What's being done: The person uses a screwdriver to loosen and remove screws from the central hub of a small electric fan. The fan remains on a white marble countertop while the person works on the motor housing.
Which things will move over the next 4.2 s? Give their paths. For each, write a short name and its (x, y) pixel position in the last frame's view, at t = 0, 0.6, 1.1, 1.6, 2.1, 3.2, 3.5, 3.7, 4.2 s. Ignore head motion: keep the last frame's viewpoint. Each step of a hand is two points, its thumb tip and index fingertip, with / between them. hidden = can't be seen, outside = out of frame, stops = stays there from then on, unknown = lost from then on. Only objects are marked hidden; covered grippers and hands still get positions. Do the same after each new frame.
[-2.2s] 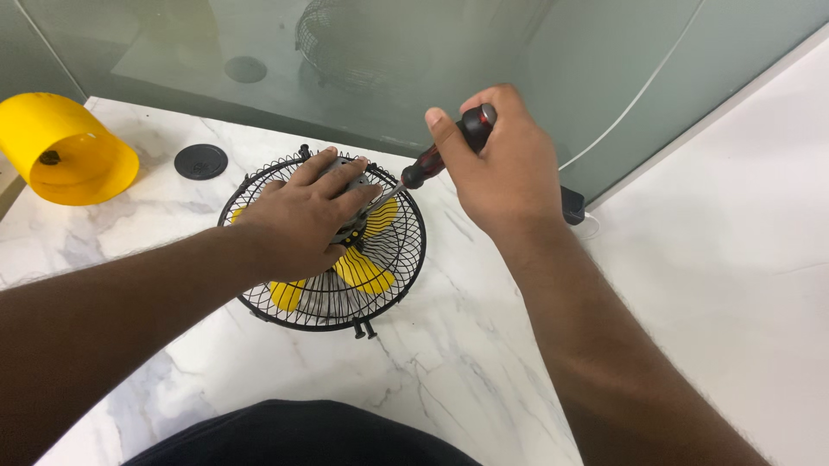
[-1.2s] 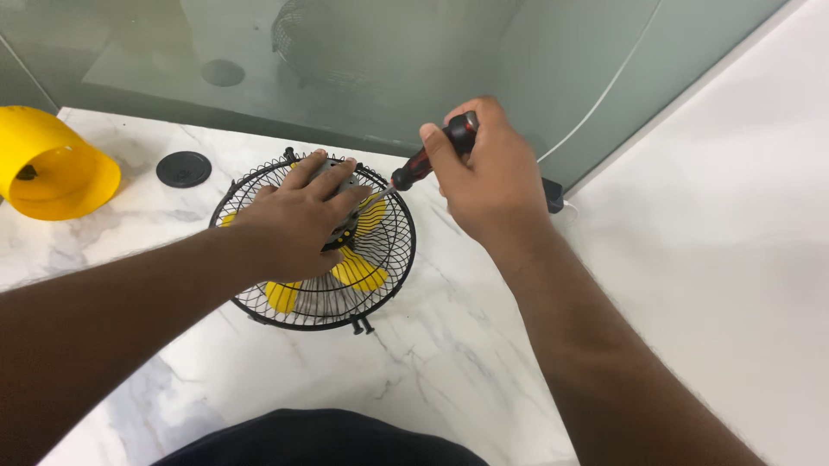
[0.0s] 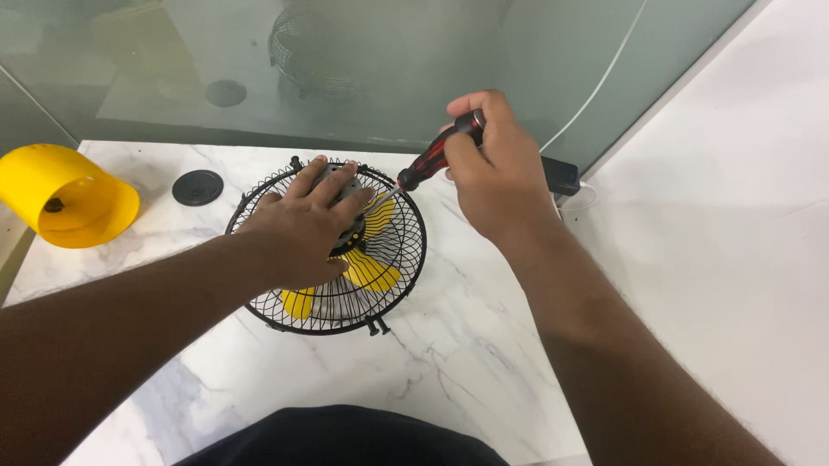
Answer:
left hand: (339, 271)/(368, 194) (341, 268)/(368, 192) (339, 271)/(363, 185) (331, 243)/(357, 184) (339, 264)/(359, 182) (341, 273)/(359, 183) stops
right hand: (449, 125)/(450, 102) (437, 140)/(470, 118) (443, 149)/(455, 118) (438, 145)/(471, 123) (434, 133)/(461, 103) (457, 147)/(475, 111) (455, 141)/(480, 115) (446, 137)/(471, 125) (456, 145)/(474, 114)

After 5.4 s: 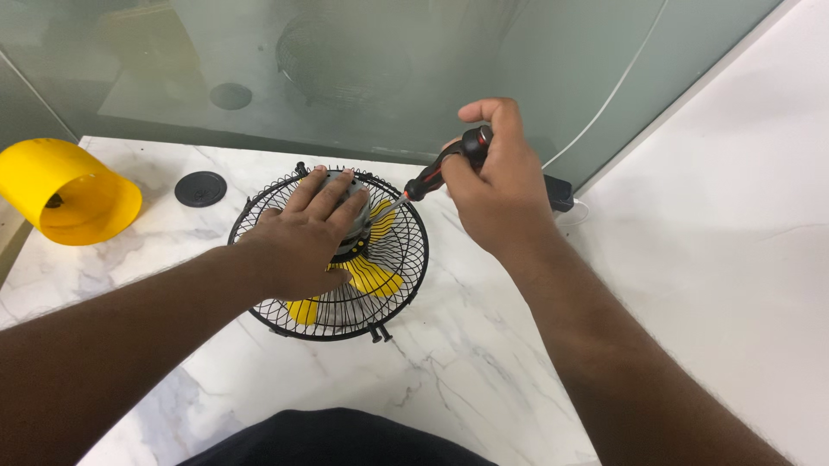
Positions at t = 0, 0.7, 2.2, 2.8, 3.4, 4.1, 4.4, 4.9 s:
right hand: (452, 153)/(468, 117) (441, 151)/(468, 133) (438, 150)/(466, 136) (442, 153)/(465, 122) (441, 140)/(483, 111) (439, 159)/(459, 140) (441, 155)/(464, 148) (443, 152)/(454, 118)

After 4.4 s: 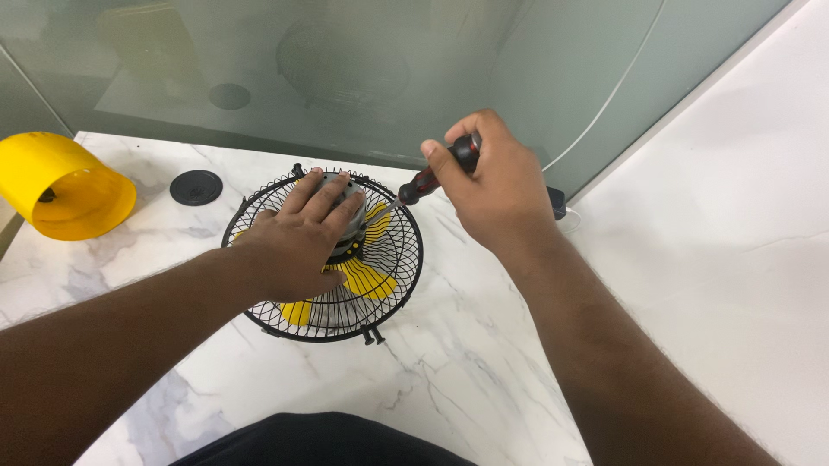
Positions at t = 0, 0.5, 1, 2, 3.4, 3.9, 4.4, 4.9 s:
right hand: (437, 159)/(460, 153) (440, 156)/(452, 123) (439, 156)/(464, 119) (441, 136)/(450, 134) (430, 147)/(459, 128) (422, 147)/(454, 121) (430, 152)/(459, 139) (441, 146)/(450, 114)

